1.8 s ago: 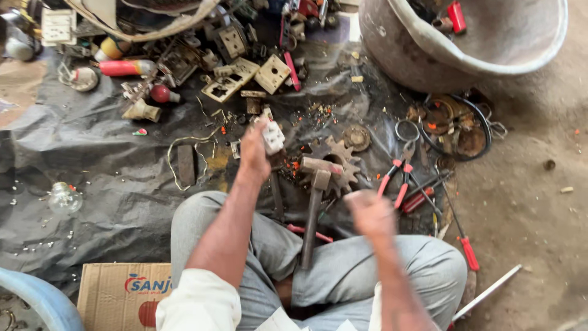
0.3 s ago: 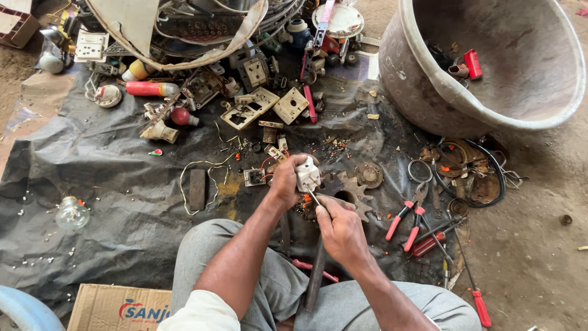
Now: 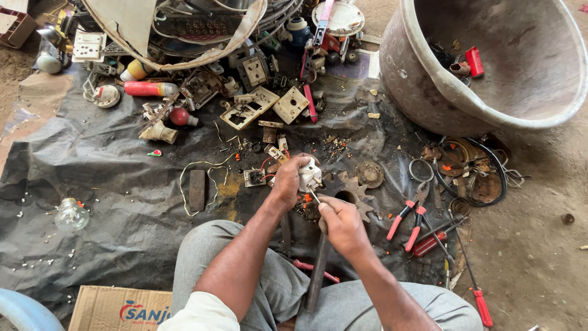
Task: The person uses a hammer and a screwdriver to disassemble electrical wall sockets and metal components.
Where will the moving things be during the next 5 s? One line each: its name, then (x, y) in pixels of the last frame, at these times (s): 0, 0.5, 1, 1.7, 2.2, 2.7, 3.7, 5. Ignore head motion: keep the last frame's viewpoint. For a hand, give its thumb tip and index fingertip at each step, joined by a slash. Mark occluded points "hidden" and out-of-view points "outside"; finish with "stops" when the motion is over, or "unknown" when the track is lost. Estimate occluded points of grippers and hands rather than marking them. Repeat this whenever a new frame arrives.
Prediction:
left hand: (306, 159)/(316, 163) (307, 163)/(314, 170) (310, 165)/(315, 170) (309, 163)/(307, 170) stops
right hand: (322, 204)/(314, 200) (321, 206)/(319, 197) (318, 202)/(312, 201) (315, 212)/(316, 201) (315, 210)/(317, 207) (319, 209)/(320, 217) (321, 208)/(324, 200) (328, 204)/(329, 209)

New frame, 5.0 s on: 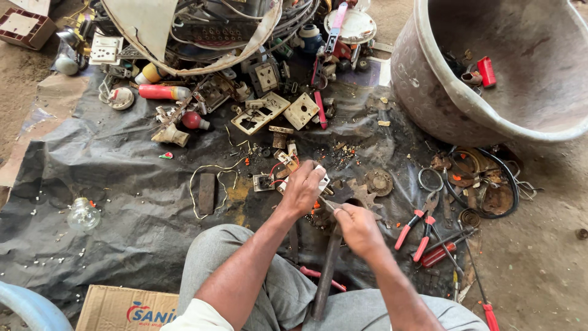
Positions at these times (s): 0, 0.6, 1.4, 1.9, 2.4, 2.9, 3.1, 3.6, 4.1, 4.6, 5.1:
white electrical socket block: (322, 179) (321, 178) (318, 175) (318, 174) (317, 174) (317, 175) (316, 175) (317, 180) (330, 194) (349, 194) (345, 193)
green-handled screwdriver: (332, 207) (334, 205) (338, 205) (339, 201) (339, 200) (340, 201) (341, 199) (339, 197) (303, 213) (265, 229) (265, 229)
left hand: (318, 167)/(317, 174) (316, 166)/(316, 170) (315, 164)/(315, 170) (316, 163)/(314, 168) (315, 164)/(314, 169) (314, 164)/(314, 169) (313, 164)/(314, 168) (315, 164)/(316, 170) (333, 177)/(335, 187) (302, 163)/(294, 173) (336, 211)/(334, 183)
right hand: (335, 211)/(336, 216) (336, 206)/(340, 205) (333, 209)/(342, 196) (335, 211)/(345, 193) (337, 206)/(345, 190) (338, 206)/(343, 192) (337, 208)/(345, 193) (338, 203)/(343, 189) (324, 207)/(339, 189) (365, 201)/(341, 181) (355, 206)/(344, 177)

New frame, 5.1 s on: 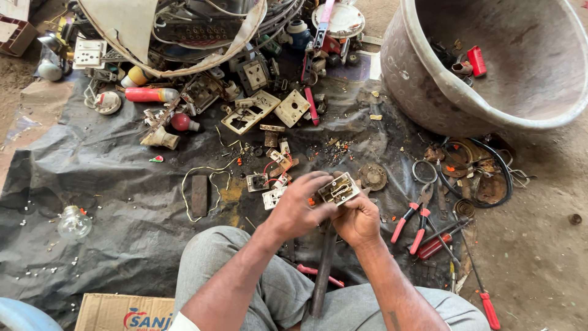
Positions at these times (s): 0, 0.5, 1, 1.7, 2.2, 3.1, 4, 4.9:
left hand: (331, 208)/(327, 180) (322, 203)/(328, 172) (320, 208)/(329, 175) (323, 208)/(332, 178) (326, 204)/(334, 175) (332, 208)/(341, 179) (330, 188)/(332, 174) (333, 189)/(335, 177)
right hand: (350, 201)/(338, 173) (345, 189)/(351, 180) (340, 191)/(346, 187) (345, 195)/(343, 188) (345, 194)/(348, 189) (346, 191)/(354, 187) (343, 190)/(349, 177) (341, 191)/(350, 175)

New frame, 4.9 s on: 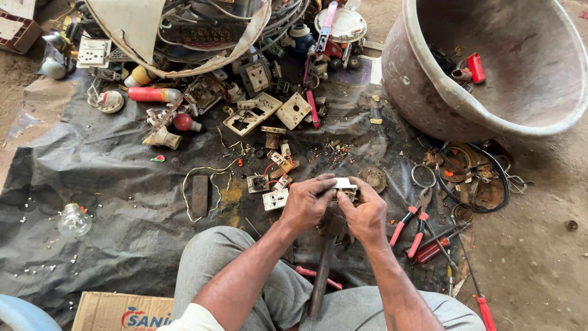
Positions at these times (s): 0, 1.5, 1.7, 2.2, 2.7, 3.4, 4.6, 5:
white electrical socket block: (343, 188) (284, 164) (297, 169) (300, 175) (306, 180) (306, 180) (307, 181) (311, 180)
green-handled screwdriver: (256, 229) (323, 217) (329, 209) (317, 208) (318, 207) (319, 205) (312, 200) (322, 202)
left hand: (333, 192)/(335, 180) (272, 141)/(290, 143) (293, 146)/(300, 154) (295, 152)/(307, 161) (302, 157)/(313, 165) (306, 157)/(312, 168) (307, 163)/(302, 180) (306, 166)/(311, 173)
right hand: (340, 194)/(350, 178) (326, 230)/(330, 222) (332, 222)/(331, 203) (317, 211)/(317, 199) (319, 208)/(320, 197) (319, 208)/(319, 196) (321, 212)/(314, 198) (324, 205)/(327, 203)

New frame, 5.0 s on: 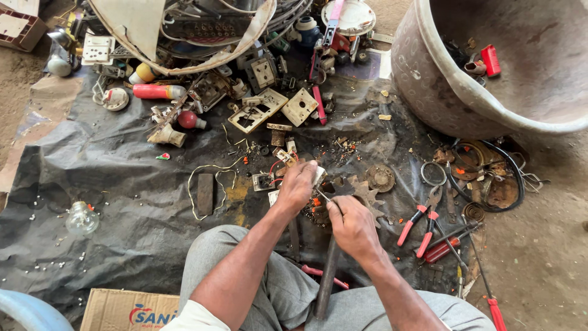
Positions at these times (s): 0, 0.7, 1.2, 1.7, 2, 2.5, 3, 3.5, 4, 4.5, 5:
white electrical socket block: (317, 177) (318, 175) (319, 174) (317, 173) (317, 172) (317, 172) (317, 172) (318, 174) (317, 177) (316, 181) (326, 189)
green-handled screwdriver: (329, 200) (335, 205) (336, 200) (335, 197) (335, 197) (334, 197) (336, 199) (336, 200) (340, 195) (352, 204) (338, 210)
left hand: (313, 163)/(317, 170) (314, 160)/(314, 163) (315, 162)/(316, 163) (313, 161)/(313, 163) (312, 159)/(313, 163) (311, 160)/(313, 163) (311, 158)/(313, 163) (314, 161)/(315, 162) (306, 152)/(316, 161) (309, 154)/(318, 162) (317, 165)/(324, 173)
right hand: (330, 203)/(333, 201) (327, 208)/(337, 191) (330, 207)/(339, 189) (332, 202)/(340, 188) (330, 205)/(339, 189) (331, 202)/(339, 188) (334, 201)/(340, 192) (332, 203)/(339, 193) (337, 199)/(345, 190) (334, 195)/(336, 186) (327, 203)/(330, 195)

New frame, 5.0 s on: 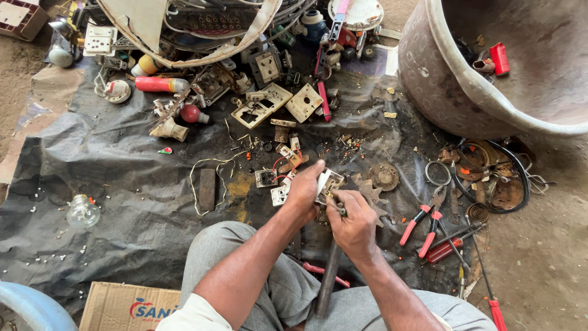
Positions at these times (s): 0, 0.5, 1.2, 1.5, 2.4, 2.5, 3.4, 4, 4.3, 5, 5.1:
white electrical socket block: (329, 187) (322, 185) (328, 182) (326, 180) (322, 176) (322, 176) (319, 176) (315, 181) (317, 183) (307, 179) (308, 178)
green-handled screwdriver: (341, 208) (367, 191) (363, 187) (361, 198) (407, 186) (408, 185) (344, 207) (334, 205) (332, 205) (333, 202) (336, 200)
small brass contact strip: (334, 195) (345, 180) (349, 181) (353, 181) hidden hidden hidden hidden hidden hidden hidden
left hand: (320, 162)/(327, 170) (316, 152)/(330, 169) (341, 189)/(343, 176) (339, 184)/(340, 174) (335, 182)/(333, 172) (335, 182)/(333, 171) (313, 154)/(326, 157) (310, 160)/(321, 162) (310, 165)/(320, 162) (297, 160)/(312, 160) (298, 161)/(314, 160)
right hand: (329, 201)/(333, 192) (352, 186)/(348, 184) (352, 186)/(350, 184) (355, 187)/(351, 186) (394, 177)/(395, 176) (393, 178)/(395, 176) (346, 212)/(341, 198) (335, 207)/(334, 196) (334, 206)/(329, 198) (339, 207)/(330, 198) (339, 205)/(331, 194)

